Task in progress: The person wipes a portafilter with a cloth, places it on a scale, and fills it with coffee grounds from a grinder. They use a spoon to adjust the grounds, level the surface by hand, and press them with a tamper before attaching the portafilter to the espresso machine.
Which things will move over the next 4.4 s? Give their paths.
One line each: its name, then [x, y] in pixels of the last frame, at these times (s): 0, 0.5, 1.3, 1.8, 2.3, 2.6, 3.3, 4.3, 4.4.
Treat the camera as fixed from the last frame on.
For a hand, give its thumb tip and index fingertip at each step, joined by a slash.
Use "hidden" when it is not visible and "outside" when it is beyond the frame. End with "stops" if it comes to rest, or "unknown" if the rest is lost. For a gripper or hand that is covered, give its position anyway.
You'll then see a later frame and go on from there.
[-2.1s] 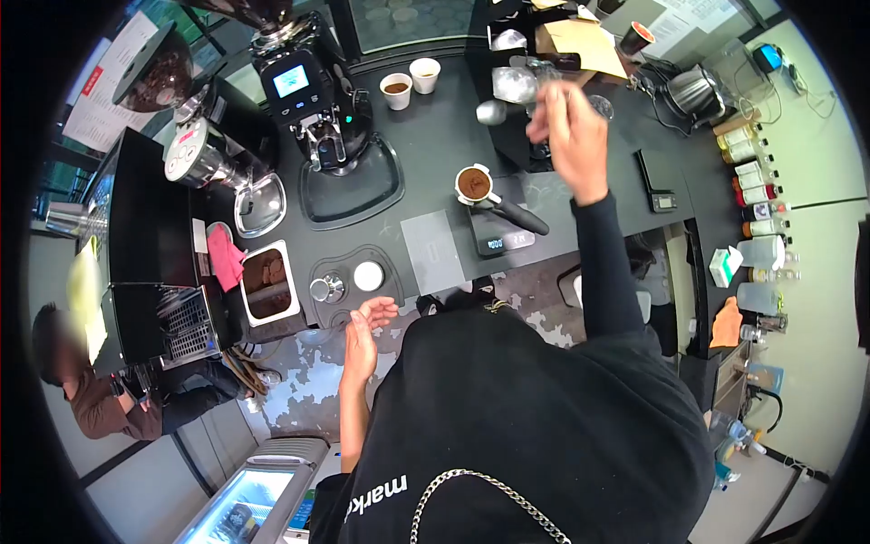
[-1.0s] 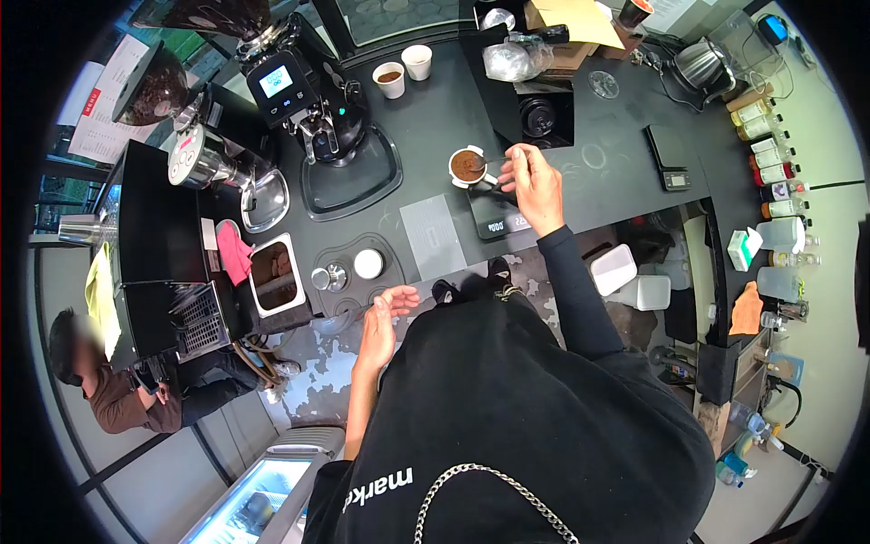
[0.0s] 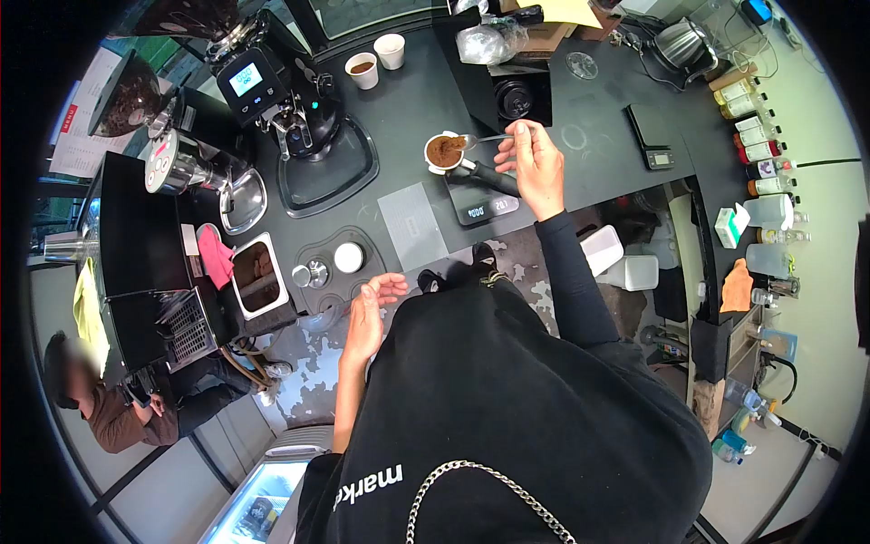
metal spoon: [474, 141] [474, 147] [474, 143] [473, 142] [473, 142] [471, 141] [396, 38] [361, 61] [359, 65]
right hand: [520, 126]/[508, 131] [502, 133]/[496, 137] [505, 128]/[496, 133] [507, 125]/[498, 131] [508, 127]/[499, 132] [511, 125]/[499, 131] [422, 16]/[413, 25] [364, 74]/[352, 63] [369, 83]/[355, 68]

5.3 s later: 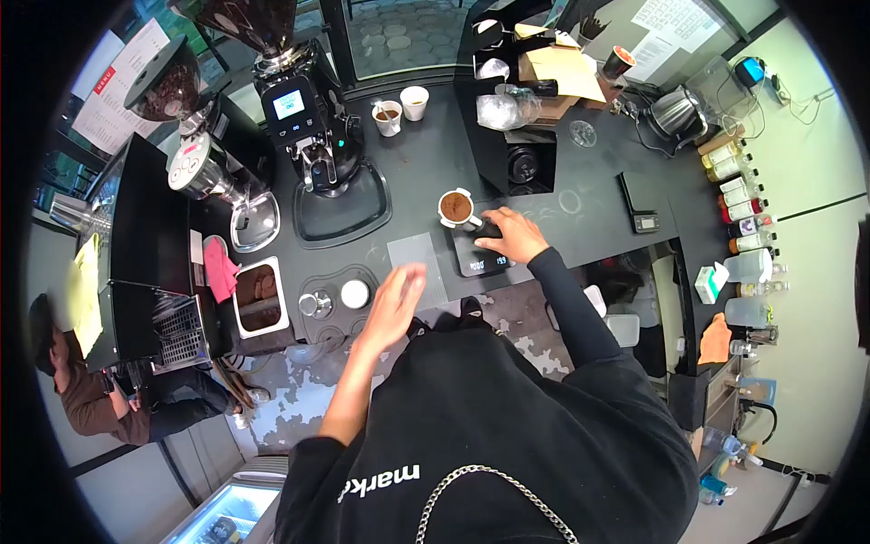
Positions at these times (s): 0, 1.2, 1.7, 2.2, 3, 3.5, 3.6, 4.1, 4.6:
portafilter with black handle: [472, 220] [434, 295] [416, 291] [398, 293] [403, 325] [381, 356] [377, 353] [373, 339] [374, 340]
round white-topped coffee distributor: [355, 294] [355, 294] [355, 294] [355, 294] [355, 294] [355, 294] [355, 294] [351, 294] [349, 346]
left hand: [420, 279]/[420, 269] [429, 344]/[434, 278] [429, 312]/[345, 257] [407, 281]/[305, 282] [437, 365]/[444, 344] [401, 383]/[410, 377] [394, 378]/[400, 376] [372, 369]/[380, 372] [369, 369]/[374, 369]
right hand: [480, 242]/[488, 217] [450, 307]/[446, 280] [431, 313]/[431, 292] [408, 324]/[414, 304] [430, 366]/[426, 346] [419, 370]/[411, 355] [409, 347]/[398, 333] [370, 302]/[337, 302] [367, 351]/[331, 348]

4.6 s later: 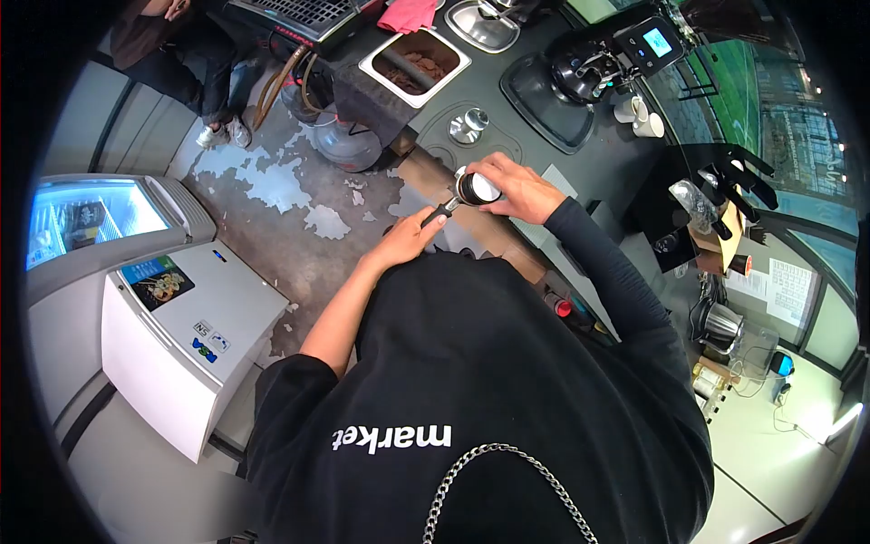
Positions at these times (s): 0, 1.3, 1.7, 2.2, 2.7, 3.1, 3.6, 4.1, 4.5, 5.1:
round white-topped coffee distributor: [478, 188] [478, 187] [478, 189] [479, 186] [479, 189] [478, 189] [499, 171] [484, 190] stops
right hand: [486, 209]/[470, 171] [460, 187]/[500, 176] [467, 206]/[478, 164] [464, 197]/[485, 173] [467, 207]/[473, 170] [486, 209]/[475, 173] [504, 193]/[483, 153] [496, 210]/[473, 178] [473, 199]/[486, 182] [481, 206]/[474, 162]

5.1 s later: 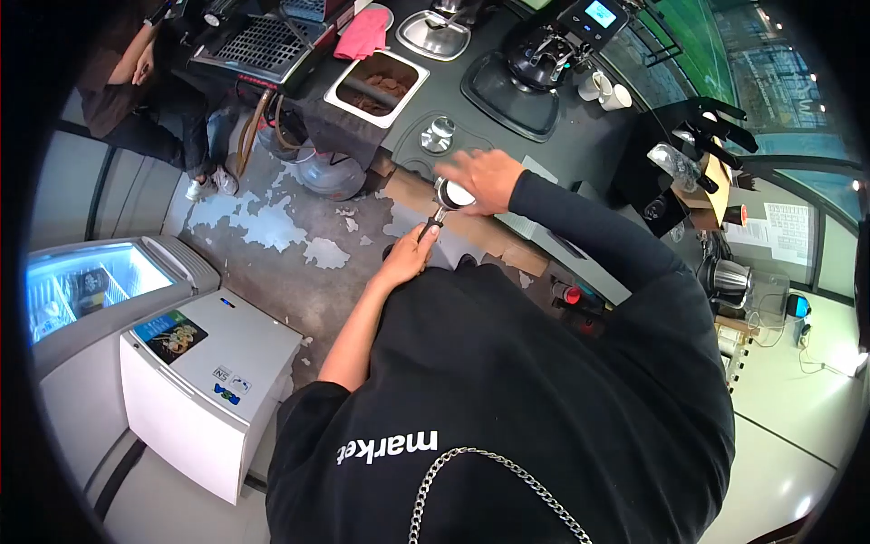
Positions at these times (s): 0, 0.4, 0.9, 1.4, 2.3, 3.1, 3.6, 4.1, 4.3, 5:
portafilter with black handle: [443, 209] [443, 212] [444, 211] [442, 211] [451, 207] [506, 149] [555, 219] [623, 196] [613, 202] [548, 189]
round white-topped coffee distributor: [458, 192] [453, 191] [456, 191] [455, 191] [475, 159] stops
left hand: [436, 229]/[430, 246] [437, 231]/[433, 242] [437, 230]/[434, 242] [436, 228]/[431, 245] [433, 250]/[437, 239] [475, 267]/[459, 228] [359, 316]/[365, 323] [368, 237]/[368, 238] [381, 266]/[371, 266] [528, 257]/[536, 261]
right hand: [463, 209]/[448, 169] [462, 211]/[442, 180] [455, 203]/[464, 168] [475, 214]/[446, 182] [470, 174]/[473, 139] [496, 166]/[480, 174] [549, 240]/[558, 218] [621, 218]/[627, 206] [612, 220]/[616, 204] [554, 237]/[526, 209]

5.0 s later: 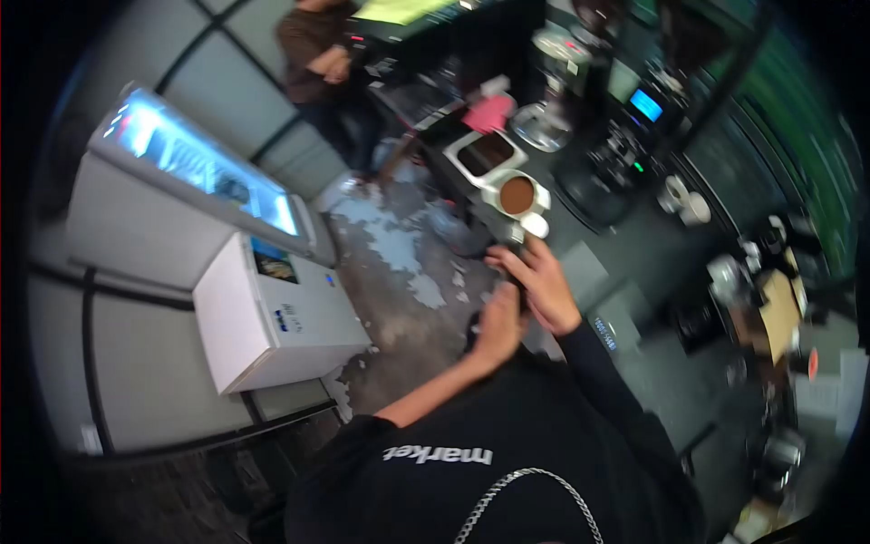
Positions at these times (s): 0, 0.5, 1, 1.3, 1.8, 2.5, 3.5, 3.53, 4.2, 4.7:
portafilter with black handle: [517, 220] [448, 203] [492, 191] [565, 201] [624, 285] [635, 312] [639, 302] [639, 302] [640, 301] [578, 273]
left hand: [508, 287]/[522, 301] [433, 254]/[459, 280] [461, 235]/[480, 266] [536, 274]/[540, 283] [410, 321]/[403, 319] [437, 341]/[432, 341] [443, 336]/[435, 331] [443, 335]/[435, 330] [445, 338]/[437, 335] [541, 300]/[545, 301]
right hand: [507, 255]/[503, 236] [487, 240]/[484, 233] [481, 220]/[507, 213] [546, 234]/[567, 231] [608, 314]/[625, 307] [631, 336]/[641, 330] [639, 324]/[647, 315] [639, 324]/[647, 315] [636, 320]/[645, 313] [563, 292]/[569, 292]

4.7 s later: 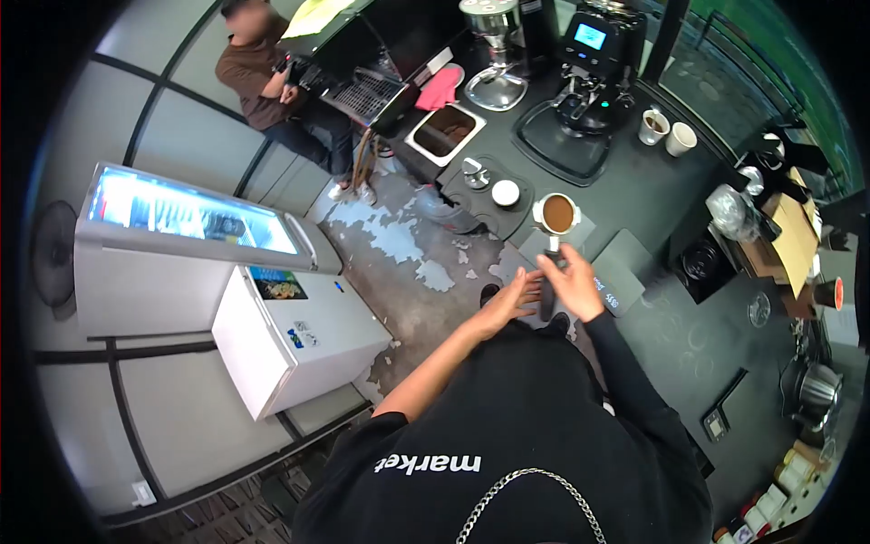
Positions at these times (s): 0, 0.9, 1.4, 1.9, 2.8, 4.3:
portafilter with black handle: [555, 235] [451, 224] [451, 217] stops
shiny metal tamper: [474, 173] [474, 173] [474, 172] [444, 187] [443, 194] [459, 200]
left hand: [519, 273]/[530, 271] [439, 240]/[438, 252] [437, 233]/[433, 248] [436, 231]/[435, 250] [436, 229]/[435, 246] [440, 206]/[446, 238]
right hand: [540, 260]/[551, 258] [501, 231]/[499, 206] [460, 174]/[475, 162] [433, 185]/[441, 176] [433, 196]/[445, 185] [442, 205]/[467, 195]

